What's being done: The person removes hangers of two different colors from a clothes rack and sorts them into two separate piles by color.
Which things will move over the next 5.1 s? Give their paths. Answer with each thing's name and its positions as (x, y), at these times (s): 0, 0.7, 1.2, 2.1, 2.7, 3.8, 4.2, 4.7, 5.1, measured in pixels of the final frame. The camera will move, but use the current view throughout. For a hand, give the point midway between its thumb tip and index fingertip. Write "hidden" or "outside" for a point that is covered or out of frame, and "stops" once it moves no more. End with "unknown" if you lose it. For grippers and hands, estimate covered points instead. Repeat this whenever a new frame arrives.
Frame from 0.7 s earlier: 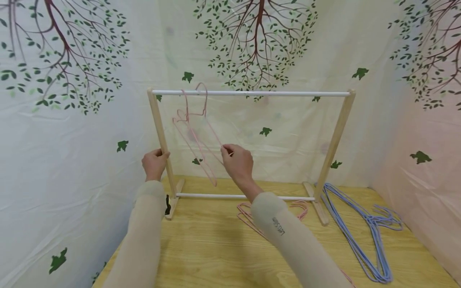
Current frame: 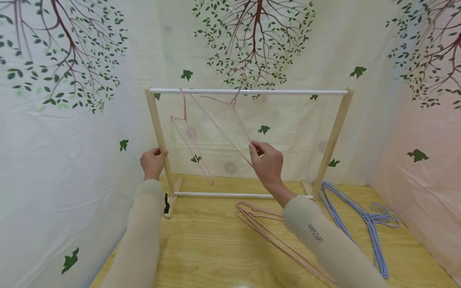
pink wire hanger: (230, 124) (269, 158) (273, 184) (285, 230) (281, 230) hidden hidden hidden hidden
pink wire hanger: (190, 141) (190, 141) (190, 141) (190, 141) (190, 141) (190, 141) (190, 141) (190, 139) (195, 129)
right hand: (251, 143) (296, 188) (303, 214) (309, 241) (303, 225) (210, 151) (200, 154) (208, 154) (214, 148)

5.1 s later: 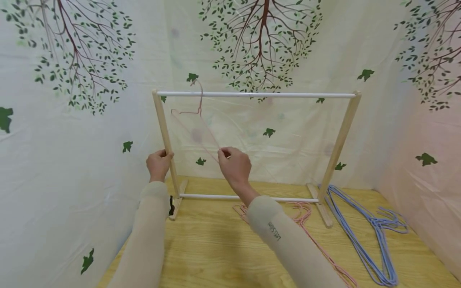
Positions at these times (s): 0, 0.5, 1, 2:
pink wire hanger: (201, 131) (219, 122) (236, 124) (271, 171)
right hand: (220, 150) (240, 144) (261, 147) (299, 203)

